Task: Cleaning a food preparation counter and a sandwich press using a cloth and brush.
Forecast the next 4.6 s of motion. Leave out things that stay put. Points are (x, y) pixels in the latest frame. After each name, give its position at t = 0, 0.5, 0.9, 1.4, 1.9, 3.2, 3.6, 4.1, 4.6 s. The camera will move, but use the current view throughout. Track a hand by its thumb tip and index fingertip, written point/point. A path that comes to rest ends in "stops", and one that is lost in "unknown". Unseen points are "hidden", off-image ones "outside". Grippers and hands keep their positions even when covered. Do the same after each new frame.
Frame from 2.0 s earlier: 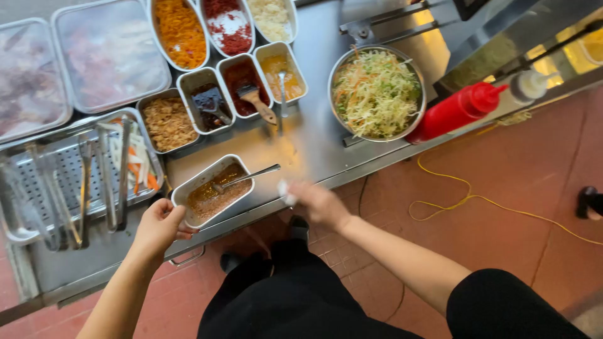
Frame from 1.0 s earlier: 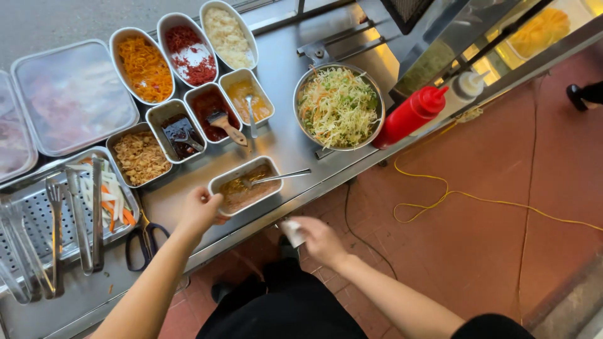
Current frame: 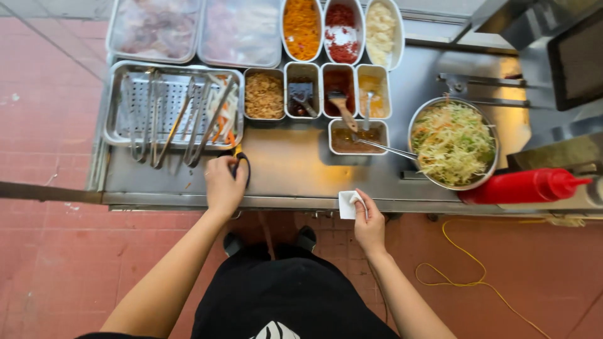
black-handled scissors: (239, 162) (241, 168) (279, 191) (308, 172) (313, 152) stops
white wiping cloth: (350, 204) (323, 199) (340, 211) (346, 210) (321, 221) (140, 181) (196, 187) (110, 165) (120, 212)
left hand: (242, 168)/(236, 162) (246, 189)/(222, 176) (279, 222)/(259, 200) (310, 198)/(289, 181) (285, 170)/(281, 159) (125, 240)/(121, 227) (124, 228)/(121, 216) (93, 245)/(87, 232) (114, 245)/(114, 233)
right hand: (356, 203)/(355, 192) (331, 198)/(328, 185) (347, 211)/(346, 198) (354, 210)/(352, 197) (326, 220)/(325, 205) (146, 194)/(129, 184) (213, 199)/(198, 188) (122, 175)/(105, 164) (140, 218)/(118, 213)

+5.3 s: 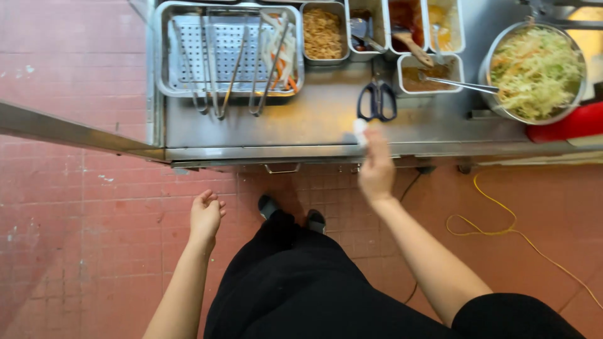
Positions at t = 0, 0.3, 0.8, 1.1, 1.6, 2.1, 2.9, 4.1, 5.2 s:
white wiping cloth: (361, 132) (390, 148) (319, 151) (351, 124) (209, 133) (296, 153) (326, 156) (536, 148) (538, 146)
left hand: (216, 206)/(208, 193) (229, 212)/(221, 197) (242, 228)/(238, 217) (229, 240)/(225, 229) (172, 244)/(172, 230) (203, 213)/(209, 196) (285, 179)/(294, 163) (397, 151)/(413, 129) (398, 145)/(395, 132)
right hand: (371, 149)/(361, 132) (382, 157)/(382, 145) (332, 164)/(325, 147) (346, 135)/(345, 120) (190, 151)/(189, 126) (287, 164)/(280, 151) (319, 171)/(314, 149) (520, 147)/(524, 135) (531, 151)/(524, 134)

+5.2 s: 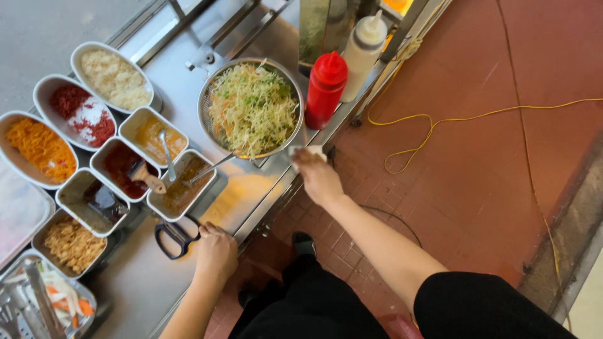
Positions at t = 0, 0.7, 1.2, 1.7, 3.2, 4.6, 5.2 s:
black-handled scissors: (175, 234) (175, 234) (175, 234) (175, 234) (175, 234) (168, 280) (128, 322)
white wiping cloth: (307, 153) (319, 144) (327, 138) (330, 109) (246, 199) (200, 238) (205, 233)
red squeeze bottle: (325, 90) (325, 90) (325, 90) (357, 58) (377, 39) stops
left hand: (225, 244)/(214, 235) (225, 245)/(214, 232) (228, 245)/(215, 230) (228, 243)/(214, 226) outside/(161, 326) (177, 320)/(174, 305) outside/(129, 338)
right hand: (304, 164)/(289, 153) (346, 98)/(340, 84) (330, 144)/(333, 128) (334, 104)/(335, 96) (247, 218)/(234, 205) (210, 258)/(191, 252) (209, 250)/(198, 233)

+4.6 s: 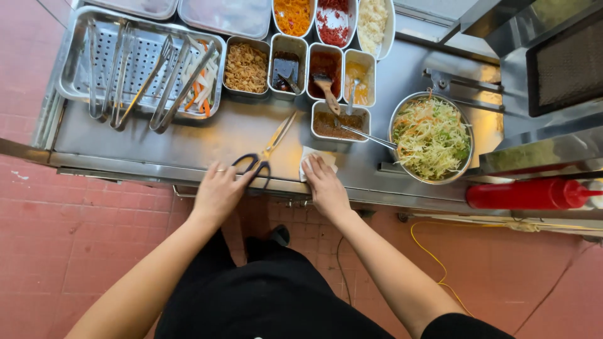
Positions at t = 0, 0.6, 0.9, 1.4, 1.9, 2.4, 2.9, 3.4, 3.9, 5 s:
black-handled scissors: (263, 157) (216, 148) (209, 158) (207, 142) (202, 133) stops
white wiping cloth: (317, 162) (317, 162) (298, 140) (318, 152) (307, 153) (338, 163) (215, 169) (102, 158) (204, 173) outside
left hand: (239, 185)/(250, 175) (199, 165)/(208, 157) (201, 181)/(206, 169) (200, 155)/(206, 146) (203, 182)/(198, 152) (155, 181)/(142, 154) (122, 213)/(112, 190) (68, 239)/(77, 223) (85, 222)/(103, 212) outside
right hand: (306, 179)/(301, 162) (306, 173)/(311, 157) (293, 151)/(296, 135) (311, 162)/(308, 142) (303, 164)/(297, 147) (333, 173)/(331, 156) (225, 183)/(202, 173) (117, 174)/(85, 162) (217, 193)/(192, 178) outside

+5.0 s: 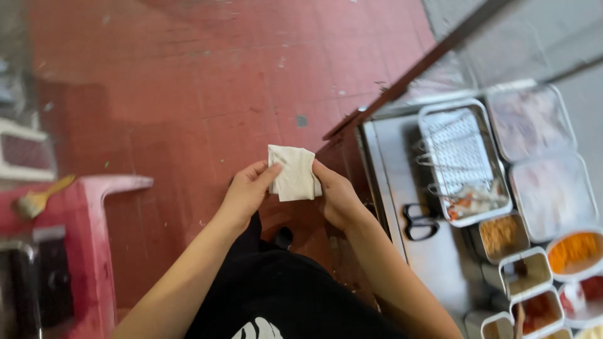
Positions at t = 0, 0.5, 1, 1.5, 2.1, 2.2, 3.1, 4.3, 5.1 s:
white wiping cloth: (293, 173) (221, 202) (123, 240) (70, 259) (62, 187) (55, 179) outside (49, 214) outside
left hand: (279, 166)/(284, 165) (213, 213)/(210, 197) (132, 280)/(124, 240) (48, 309)/(54, 297) (69, 278)/(56, 284) (74, 277)/(57, 282) (39, 282)/(20, 274) (50, 277)/(32, 274) (51, 275)/(33, 273)
right hand: (313, 162)/(302, 157) (226, 196)/(235, 191) (125, 253)/(141, 235) (65, 257)/(77, 249) (56, 180)/(60, 176) (48, 172)/(54, 168) outside (52, 209)/(47, 220) outside

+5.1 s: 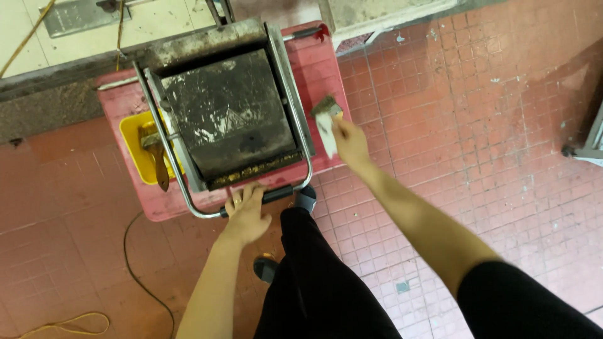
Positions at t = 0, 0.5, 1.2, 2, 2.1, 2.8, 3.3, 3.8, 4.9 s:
white wiping cloth: (326, 134) (277, 34) (308, 122) (316, 167) (323, 191) (135, 68) (286, 25) (270, 32) (318, 184)
right hand: (334, 128)/(329, 126) (283, 39)/(272, 29) (307, 120)/(302, 108) (321, 165)/(311, 158) (327, 188)/(318, 185) (143, 54)/(131, 66) (296, 11)/(284, 26) (277, 24)/(268, 28) (324, 175)/(310, 183)

